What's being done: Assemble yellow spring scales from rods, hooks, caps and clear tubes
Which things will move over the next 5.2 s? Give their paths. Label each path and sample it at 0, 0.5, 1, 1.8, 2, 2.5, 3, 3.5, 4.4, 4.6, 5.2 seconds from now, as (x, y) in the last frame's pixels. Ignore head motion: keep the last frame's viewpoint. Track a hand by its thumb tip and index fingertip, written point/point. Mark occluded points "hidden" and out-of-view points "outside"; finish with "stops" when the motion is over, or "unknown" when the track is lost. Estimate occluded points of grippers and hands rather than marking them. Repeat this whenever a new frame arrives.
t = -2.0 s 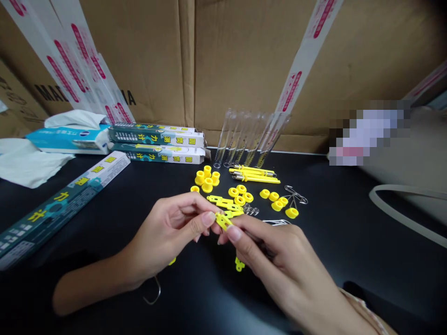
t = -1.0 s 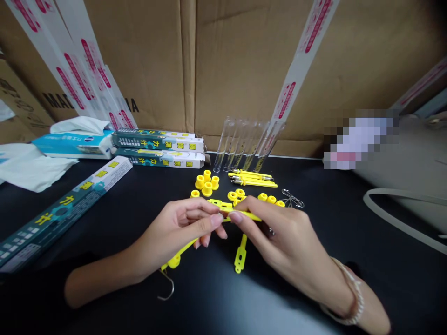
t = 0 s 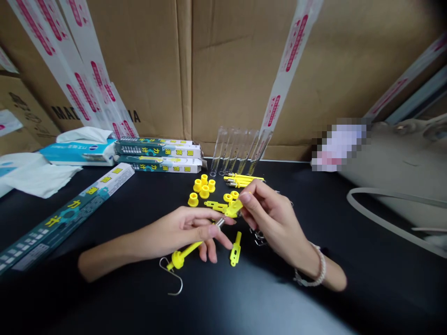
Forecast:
yellow spring rod with metal hook: (191, 248) (193, 269) (171, 244) (176, 243) (178, 248) (182, 252) (176, 247) stops
flat yellow slotted connector: (235, 207) (220, 208) (203, 200) (216, 202) (217, 207) (224, 209) (219, 203) (221, 207) (222, 207) (221, 205) (219, 205)
left hand: (228, 226)/(237, 224) (223, 212)/(221, 225) (210, 191)/(213, 210) (216, 199)/(220, 217) (219, 209)/(222, 221) (224, 227)/(228, 212) (219, 210)/(225, 222) (221, 214)/(228, 225) (223, 217)/(225, 228) (223, 214)/(224, 229) (223, 213)/(223, 230)
right hand: (238, 193)/(243, 209) (224, 207)/(223, 207) (243, 221)/(249, 209) (231, 206)/(234, 204) (222, 213)/(228, 210) (230, 200)/(244, 202) (228, 195)/(229, 194) (223, 205)/(220, 198) (222, 210)/(219, 205) (221, 209)/(216, 201) (267, 158)/(269, 160)

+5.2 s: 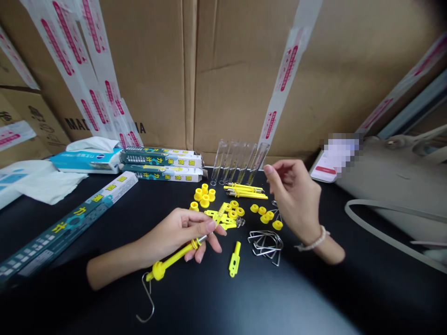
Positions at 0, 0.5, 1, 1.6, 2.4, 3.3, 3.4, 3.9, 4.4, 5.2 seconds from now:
yellow spring rod with metal hook: (175, 258) (174, 257) (173, 258) (173, 259) (177, 255) (202, 236) (202, 235) (217, 224) (226, 215) (221, 221)
flat yellow slotted connector: (219, 215) (221, 216) (220, 215) (222, 219) (224, 217) (243, 192) (245, 192) (256, 182) (259, 170) (252, 174)
clear plastic tube: (259, 164) (259, 164) (287, 155) (246, 184) (245, 192) (261, 177) (259, 178) (255, 181) (243, 190) (235, 201)
left hand: (223, 223)/(223, 240) (221, 223)/(223, 241) (221, 223)/(224, 240) (221, 224)/(220, 244) (220, 232)/(213, 221) (220, 223)/(219, 227) (219, 223)/(219, 228) (223, 235)/(217, 219) (222, 242)/(220, 218) (221, 237)/(210, 218)
right hand: (265, 170)/(267, 172) (247, 178)/(249, 178) (264, 172)/(258, 164) (232, 209)/(223, 199) (226, 217)/(220, 207) (246, 193)/(238, 184) (243, 197)/(236, 187) (238, 203)/(232, 192) (232, 210)/(224, 200) (216, 225)/(211, 219)

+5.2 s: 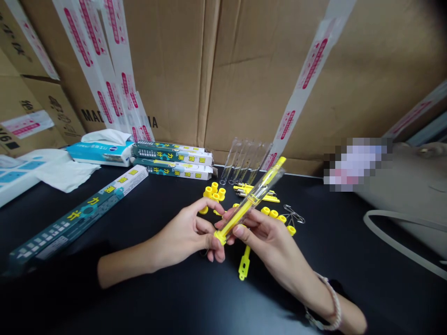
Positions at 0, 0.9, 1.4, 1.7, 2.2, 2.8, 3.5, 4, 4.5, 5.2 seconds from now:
yellow spring rod with metal hook: (234, 221) (229, 226) (222, 218) (213, 227) (208, 232) (187, 219) (176, 214) (182, 213) (190, 218) (177, 225)
flat yellow slotted connector: (271, 175) (258, 180) (257, 180) (259, 202) (257, 220) (242, 204) (225, 200) (229, 208) (232, 215) (232, 219)
clear plastic tube: (252, 202) (244, 201) (241, 196) (241, 214) (232, 227) (209, 212) (195, 208) (202, 211) (206, 216) (201, 223)
yellow end cap: (221, 194) (221, 194) (221, 194) (221, 194) (221, 194) (221, 194) (241, 188) (251, 211) (253, 215) (251, 218)
left hand: (234, 238)/(221, 217) (235, 246)/(225, 220) (229, 227)/(232, 220) (213, 214)/(219, 223) (204, 215)/(216, 226) (200, 195)/(198, 215) (192, 200)/(193, 210) (200, 207)/(199, 207) (197, 210)/(203, 211) (175, 190)/(202, 219)
right hand: (230, 225)/(223, 218) (229, 225)/(220, 218) (240, 210)/(230, 196) (245, 214)/(235, 202) (219, 242)/(214, 221) (221, 248)/(220, 221) (237, 193)/(243, 192) (249, 219)/(250, 209) (251, 221)/(249, 212) (248, 221)/(244, 214)

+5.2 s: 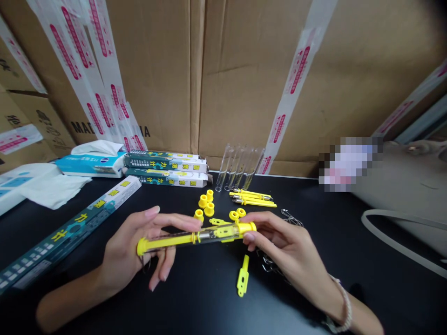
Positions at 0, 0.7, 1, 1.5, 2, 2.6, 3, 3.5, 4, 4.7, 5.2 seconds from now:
yellow spring rod with metal hook: (170, 242) (172, 236) (171, 235) (172, 234) (173, 234) (172, 235) (172, 235) (172, 234) (172, 236) (175, 236) (178, 236)
left hand: (166, 205)/(197, 232) (172, 199)/(198, 228) (176, 201)/(196, 228) (183, 205)/(194, 225) (183, 205)/(193, 227) (180, 205)/(193, 228) (181, 205)/(193, 227) (179, 205)/(191, 228) (183, 208)/(193, 226) (192, 216)/(193, 221) (194, 219)/(193, 224)

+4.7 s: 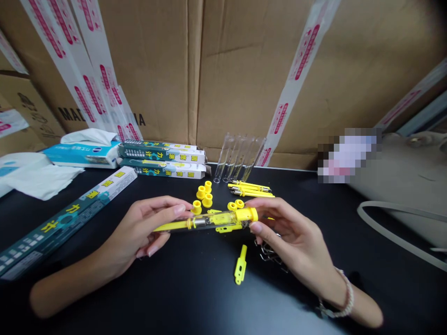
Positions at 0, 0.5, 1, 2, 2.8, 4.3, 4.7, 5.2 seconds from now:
flat yellow slotted connector: (223, 219) (223, 221) (222, 223) (222, 228) (223, 225) (223, 227) (221, 222) (222, 228)
yellow end cap: (248, 215) (247, 219) (242, 223) (240, 228) (241, 223) (239, 224) (240, 218) (240, 225)
left hand: (188, 207)/(190, 212) (191, 209)/(190, 215) (195, 213)/(194, 220) (194, 223)/(192, 230) (192, 219)/(183, 225) (193, 222)/(185, 227) (191, 218)/(182, 223) (192, 223)/(184, 228)
right hand: (250, 224)/(245, 209) (249, 228)/(246, 214) (243, 232)/(239, 218) (240, 236)/(238, 224) (241, 233)/(240, 217) (241, 228)/(230, 218) (243, 225)/(236, 210) (240, 227)/(232, 219)

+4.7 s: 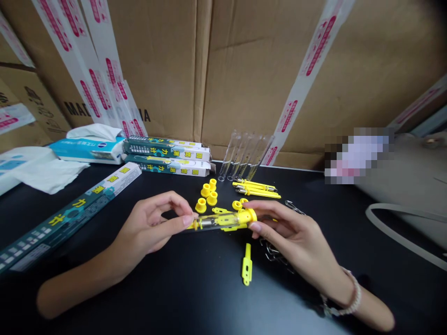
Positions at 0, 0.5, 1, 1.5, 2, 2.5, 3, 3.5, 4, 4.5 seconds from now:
yellow spring rod with metal hook: (177, 225) (179, 228) (180, 232) (180, 226) (180, 231) (181, 227) (180, 225) (180, 230) (181, 233) (181, 234)
flat yellow slotted connector: (228, 221) (229, 226) (229, 231) (229, 222) (228, 231) (228, 222) (229, 222) (229, 229) stops
clear plastic tube: (200, 223) (202, 228) (201, 232) (201, 224) (200, 231) (201, 225) (201, 224) (201, 229) (202, 233) (201, 233)
yellow end cap: (247, 217) (246, 224) (247, 231) (247, 222) (245, 229) (246, 222) (246, 221) (246, 228) (246, 233) (244, 232)
left hand: (198, 216)/(188, 220) (199, 220)/(190, 225) (201, 221)/(190, 227) (197, 214)/(187, 220) (202, 222)/(189, 227) (199, 216)/(188, 222) (198, 213)/(187, 220) (199, 218)/(188, 225) (200, 221)/(187, 228) (199, 224)/(185, 230)
right hand: (250, 224)/(242, 209) (247, 226)/(239, 218) (245, 240)/(247, 232) (252, 230)/(245, 215) (249, 231)/(248, 227) (250, 231)/(247, 217) (251, 230)/(247, 217) (249, 228)/(242, 226) (250, 228)/(244, 234) (246, 231)/(245, 236)

